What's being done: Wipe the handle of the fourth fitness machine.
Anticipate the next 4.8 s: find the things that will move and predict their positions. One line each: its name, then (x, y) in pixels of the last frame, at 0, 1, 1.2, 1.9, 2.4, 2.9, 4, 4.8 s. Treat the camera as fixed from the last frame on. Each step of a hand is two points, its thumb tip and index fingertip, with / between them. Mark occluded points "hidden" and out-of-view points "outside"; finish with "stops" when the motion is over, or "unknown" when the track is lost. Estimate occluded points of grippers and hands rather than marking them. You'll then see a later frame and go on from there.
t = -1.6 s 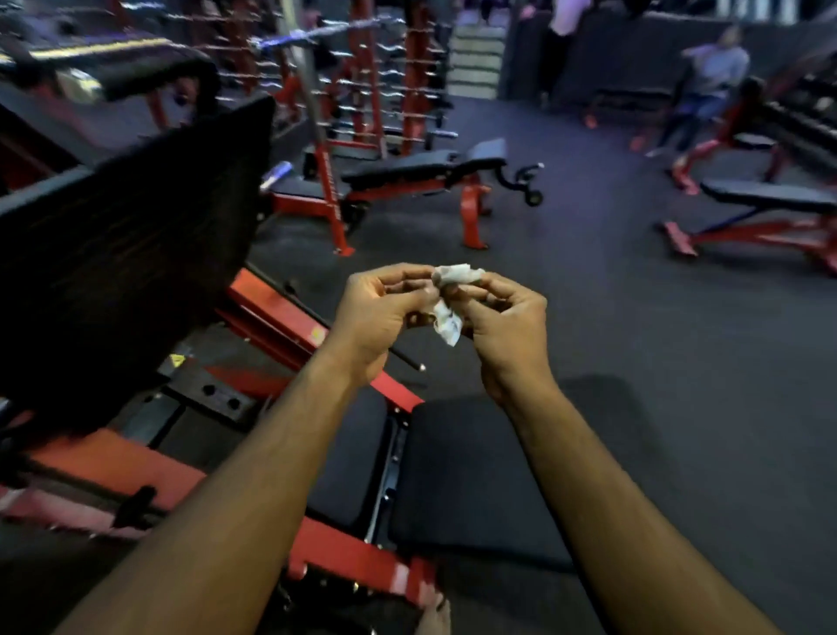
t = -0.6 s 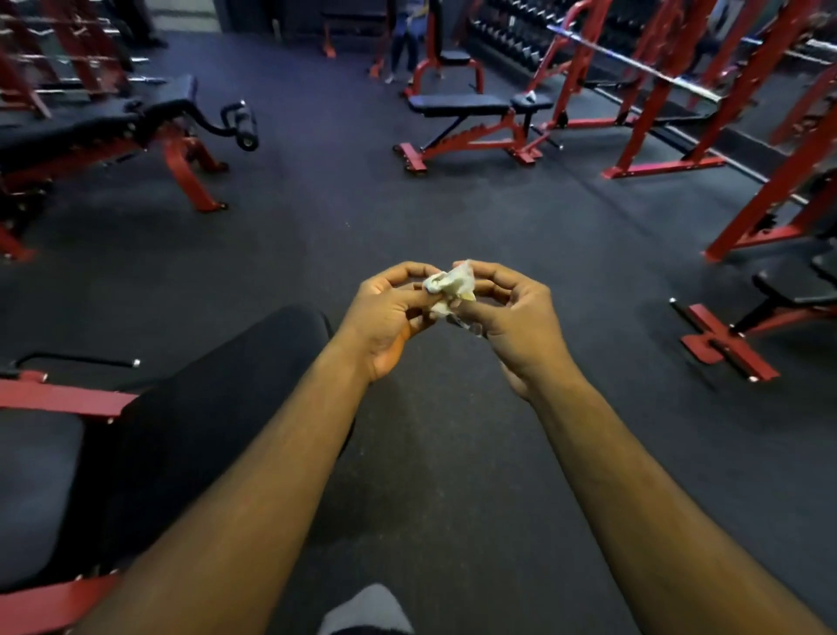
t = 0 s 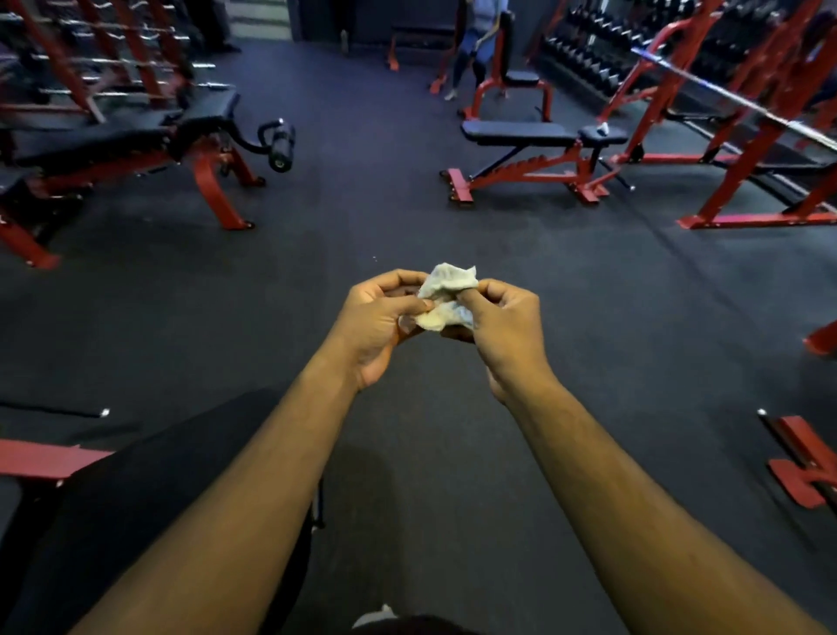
crumpled white wipe: (446, 296) (266, 134) (210, 126) (60, 150) outside outside hidden (92, 407)
left hand: (429, 309)/(434, 287) (268, 143)/(261, 136) (215, 140)/(209, 129) (68, 158)/(59, 156) (5, 290)/outside (78, 388)/(68, 401) (111, 403)/(103, 414) (101, 416)/(99, 416)
right hand: (454, 292)/(446, 298) (272, 140)/(265, 135) (212, 129)/(201, 124) (59, 150)/(45, 147) outside outside (103, 403)/(102, 409) (91, 399)/(91, 406)

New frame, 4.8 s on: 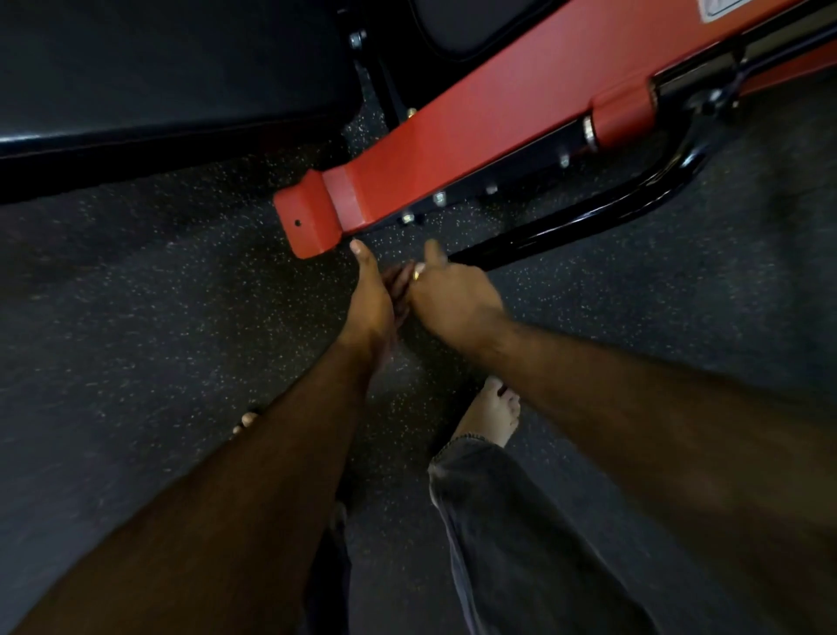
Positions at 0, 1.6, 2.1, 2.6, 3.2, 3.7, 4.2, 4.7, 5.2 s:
crumpled white wipe: (418, 271) hidden (475, 281) (454, 282) (447, 285) (582, 223) (642, 164) (702, 124) (533, 221)
left hand: (360, 244)/(414, 264) (460, 258)/(483, 230) (443, 236)/(436, 258) (464, 220)/(465, 271) (471, 220)/(471, 271) (488, 218)/(459, 256) (581, 168)/(550, 201) (549, 141)/(561, 228) (468, 188)/(475, 184)

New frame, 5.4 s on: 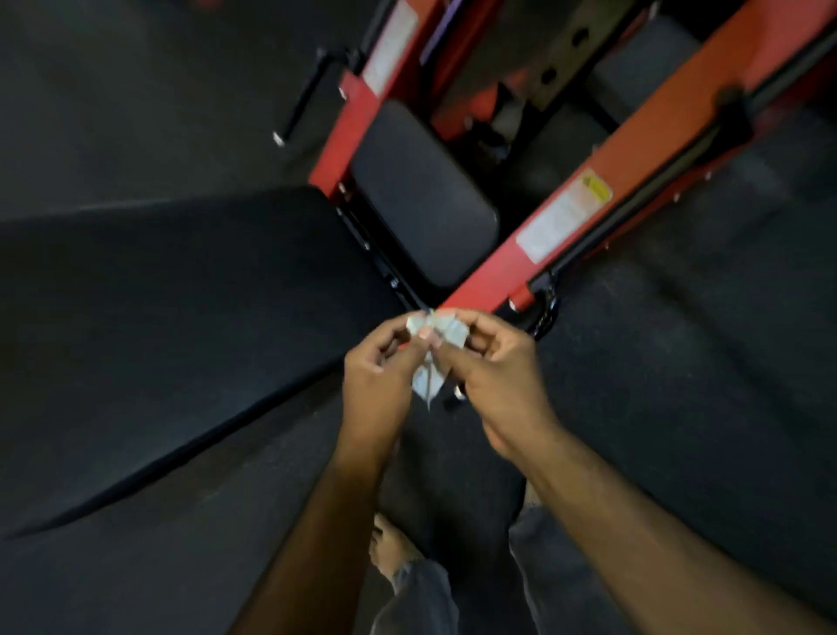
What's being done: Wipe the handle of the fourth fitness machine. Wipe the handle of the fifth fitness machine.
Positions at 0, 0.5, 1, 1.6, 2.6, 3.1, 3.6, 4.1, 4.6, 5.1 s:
crumpled white wipe: (435, 347) hidden hidden hidden hidden outside outside outside outside outside

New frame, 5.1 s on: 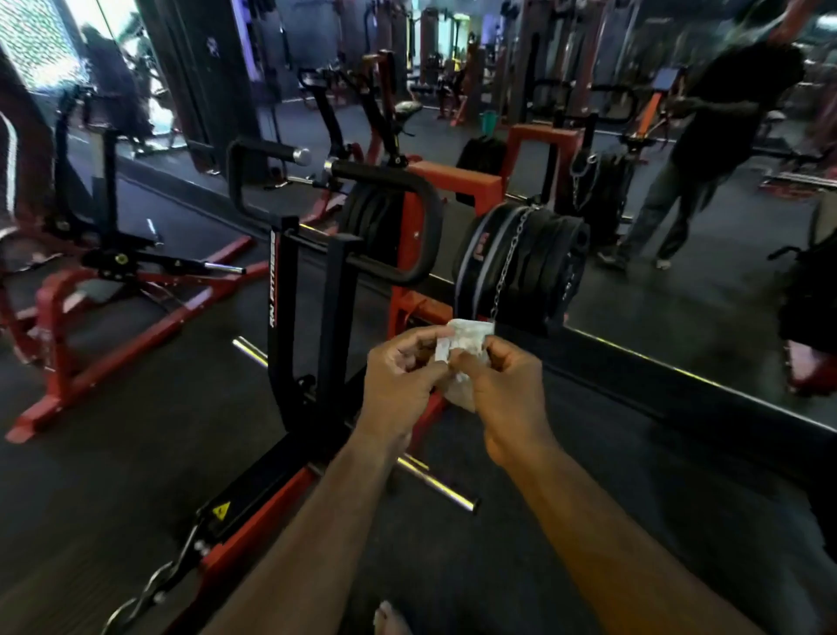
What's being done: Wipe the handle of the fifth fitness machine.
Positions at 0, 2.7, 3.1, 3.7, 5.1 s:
crumpled white wipe: (464, 354) (347, 162) (372, 178) (330, 157) hidden
right hand: (453, 345)/(449, 332) (355, 157)/(350, 158) (370, 176)/(364, 169) (337, 155)/(331, 155) (368, 177)/(367, 182)

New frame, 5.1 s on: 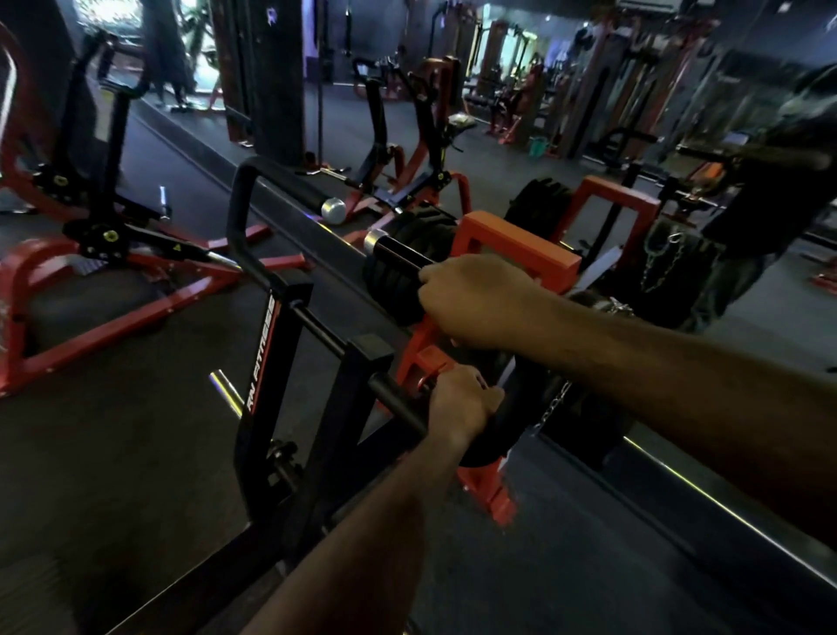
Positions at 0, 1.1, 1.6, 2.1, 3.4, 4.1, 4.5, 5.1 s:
crumpled white wipe: hidden (475, 279) (481, 291) (486, 301) (489, 392) (404, 389) (364, 388) (375, 399)
left hand: (497, 388)/(486, 400) (493, 390)/(487, 406) (479, 375)/(484, 381) (473, 373)/(482, 384) (431, 385)/(403, 376) (411, 349)/(399, 358) (410, 344)/(402, 353) (414, 352)/(401, 364)
right hand: (431, 296)/(426, 298) (470, 279)/(452, 281) unknown

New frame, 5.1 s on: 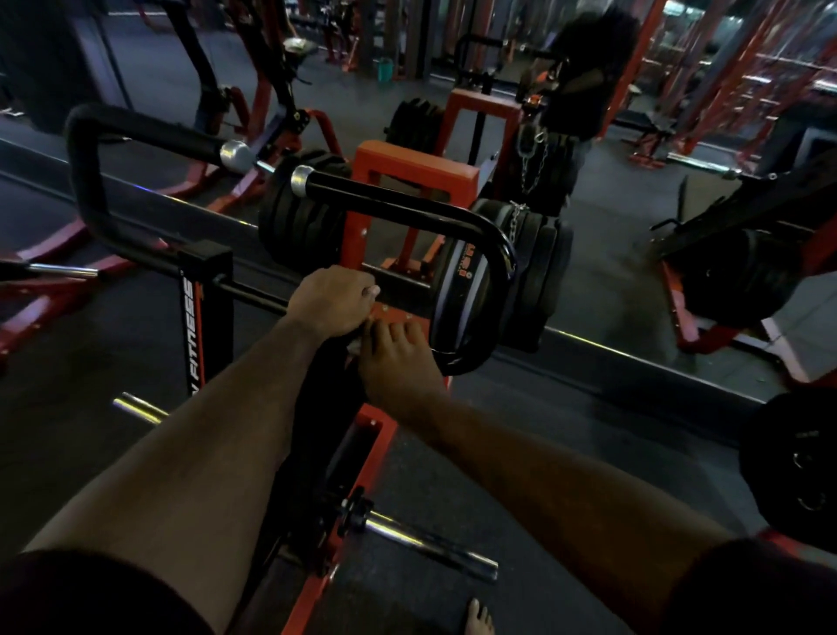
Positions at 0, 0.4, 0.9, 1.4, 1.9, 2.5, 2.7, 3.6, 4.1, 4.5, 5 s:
crumpled white wipe: (354, 347) (475, 307) (482, 270) (524, 263) (480, 322) (473, 297) (453, 349) (460, 338) (471, 239) (513, 248) (501, 257)
left hand: (378, 290)/(366, 306) (375, 311)/(367, 317) (449, 330)/(428, 340) (432, 295)/(415, 320) (419, 310)/(407, 322) (423, 319)/(423, 325) (399, 298)/(408, 303) (399, 278)/(416, 291) (407, 282)/(418, 315) (417, 297)/(408, 332) (422, 321)/(413, 329)
right hand: (377, 365)/(383, 343) (508, 303)/(484, 291) (508, 278)/(481, 259) (509, 271)/(502, 244) (497, 320)/(472, 324) (482, 296)/(466, 299) (460, 341)/(457, 340) (473, 342)/(471, 342) (465, 205)/(463, 209) (515, 241)/(526, 253) (509, 254)/(492, 258)

